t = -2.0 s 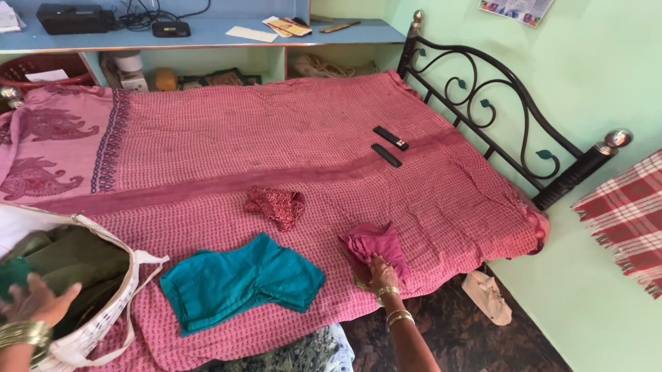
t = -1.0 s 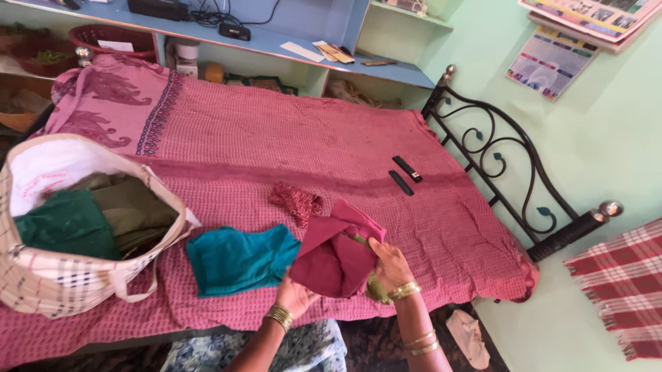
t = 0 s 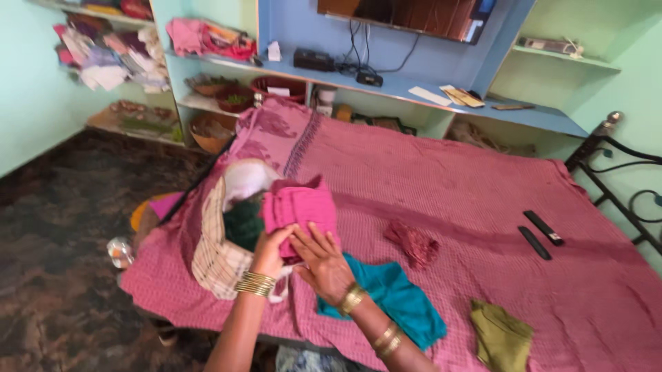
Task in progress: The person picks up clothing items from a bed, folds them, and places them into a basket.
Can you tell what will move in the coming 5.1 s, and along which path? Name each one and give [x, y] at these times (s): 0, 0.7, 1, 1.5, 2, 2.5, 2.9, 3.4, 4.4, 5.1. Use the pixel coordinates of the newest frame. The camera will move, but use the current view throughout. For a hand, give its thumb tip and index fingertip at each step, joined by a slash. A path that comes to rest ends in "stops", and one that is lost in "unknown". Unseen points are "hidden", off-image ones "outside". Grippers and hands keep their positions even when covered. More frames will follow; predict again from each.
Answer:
magenta garment: [300, 214] [271, 212] [272, 213] [281, 213] stops
left hand: [288, 233]/[295, 226] [280, 238]/[269, 214] [282, 252]/[266, 220] [314, 231]/[304, 218] [364, 307]/[355, 282] [335, 298]/[327, 276] [361, 290]/[357, 269] [350, 301]/[342, 278] [369, 297]/[365, 275] [354, 299]/[348, 278]
right hand: [299, 271]/[295, 238] [270, 239]/[275, 220] [272, 240]/[274, 222] [398, 302]/[418, 293] [376, 304]/[388, 290] [425, 317]/[449, 308] [376, 293]/[388, 278] [417, 315]/[439, 304] [366, 287]/[376, 274] [405, 316]/[425, 303]

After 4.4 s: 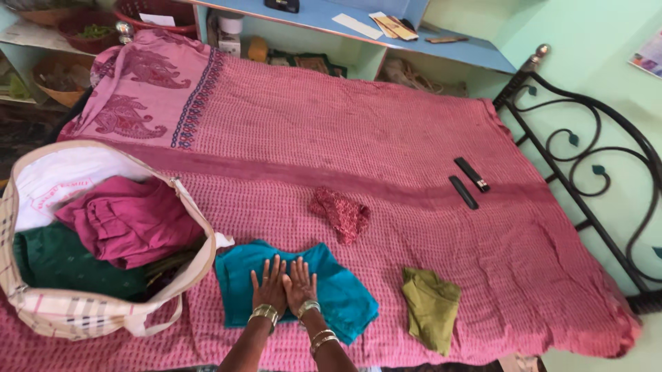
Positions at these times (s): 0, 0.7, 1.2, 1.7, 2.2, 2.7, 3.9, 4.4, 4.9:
teal blouse: [296, 287] [296, 287] [296, 287] [296, 287] [296, 287] [296, 287] [318, 311] [295, 286] [294, 292]
left hand: [288, 284]/[281, 259] [270, 291]/[261, 267] [241, 300]/[227, 276] [287, 293]/[278, 267] [269, 277]/[256, 254] [270, 279]/[257, 253] [249, 275]/[256, 266] [285, 287]/[278, 260] [262, 290]/[252, 265]
right hand: [283, 274]/[294, 255] [329, 299]/[350, 281] [353, 316]/[373, 297] [292, 283]/[307, 264] [334, 286]/[353, 269] [324, 274]/[341, 255] [393, 287]/[398, 276] [302, 288]/[317, 260] [350, 279]/[370, 260]

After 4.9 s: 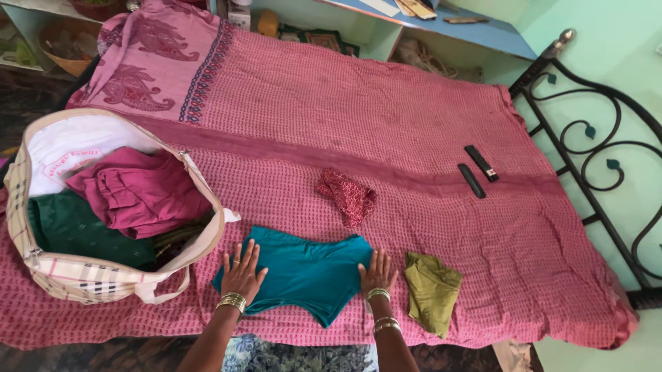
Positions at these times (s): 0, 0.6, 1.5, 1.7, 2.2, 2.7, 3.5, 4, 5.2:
left hand: [268, 270]/[259, 245] [269, 264]/[264, 240] [259, 274]/[253, 249] [272, 283]/[265, 260] [264, 300]/[268, 286] [256, 292]/[259, 288] [333, 323]/[335, 309] [329, 327]/[333, 320] [294, 264]/[292, 240]
right hand: [355, 262]/[375, 246] [332, 264]/[346, 243] [354, 272]/[374, 256] [330, 287]/[348, 267] [337, 283]/[346, 273] [339, 288]/[342, 291] [362, 266]/[363, 268] [377, 272]/[384, 268] [299, 280]/[310, 253]

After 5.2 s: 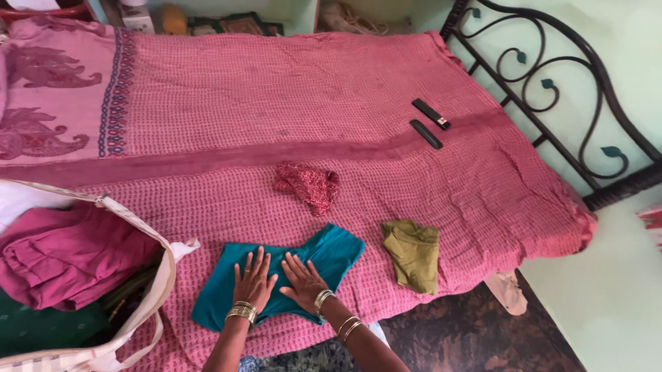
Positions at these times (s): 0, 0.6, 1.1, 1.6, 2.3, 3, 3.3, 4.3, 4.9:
left hand: [274, 274]/[265, 250] [244, 283]/[229, 261] [246, 291]/[236, 265] [267, 295]/[260, 269] [273, 278]/[264, 255] [231, 283]/[211, 265] [324, 279]/[312, 255] [280, 277]/[274, 252] [230, 277]/[211, 256]
right hand: [284, 289]/[288, 258] [317, 270]/[333, 243] [319, 275]/[334, 250] [267, 309]/[277, 277] [282, 290]/[288, 259] [328, 246]/[343, 224] [328, 245]/[343, 223] [274, 280]/[285, 250] [329, 249]/[346, 228]

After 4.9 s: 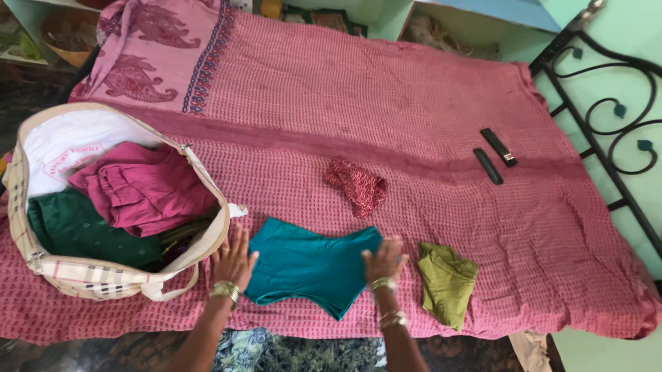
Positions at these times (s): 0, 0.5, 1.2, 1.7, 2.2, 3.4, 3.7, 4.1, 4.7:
left hand: [262, 251]/[250, 226] [265, 278]/[260, 251] [289, 262]/[283, 233] unknown
right hand: [360, 252]/[382, 236] [356, 278]/[374, 256] [339, 255]/[353, 233] [294, 294]/[316, 266] [321, 305]/[343, 282] [340, 268]/[361, 247] [317, 271]/[329, 244] [346, 253]/[370, 234] [358, 249]/[382, 233]

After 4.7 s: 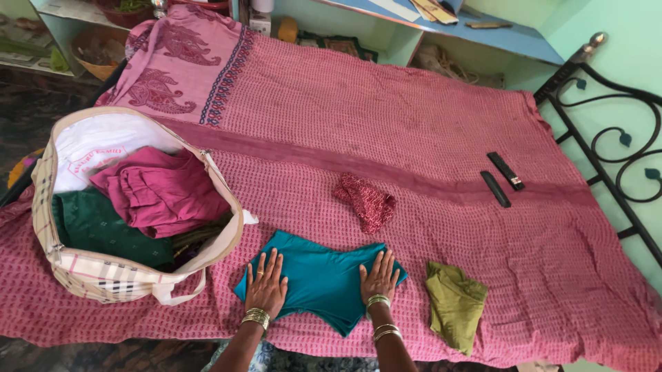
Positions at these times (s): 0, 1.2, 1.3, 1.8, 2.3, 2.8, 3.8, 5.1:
left hand: [285, 278]/[279, 253] [355, 297]/[350, 269] [358, 295]/[353, 264] [277, 261]/[266, 236] [307, 271]/[303, 245] [284, 273]/[280, 249] stops
right hand: [360, 264]/[384, 248] [363, 263]/[385, 249] [363, 264]/[385, 250] [363, 265]/[384, 252] [364, 265]/[385, 252] [293, 301]/[313, 269] [324, 280]/[339, 254] [306, 294]/[323, 264]

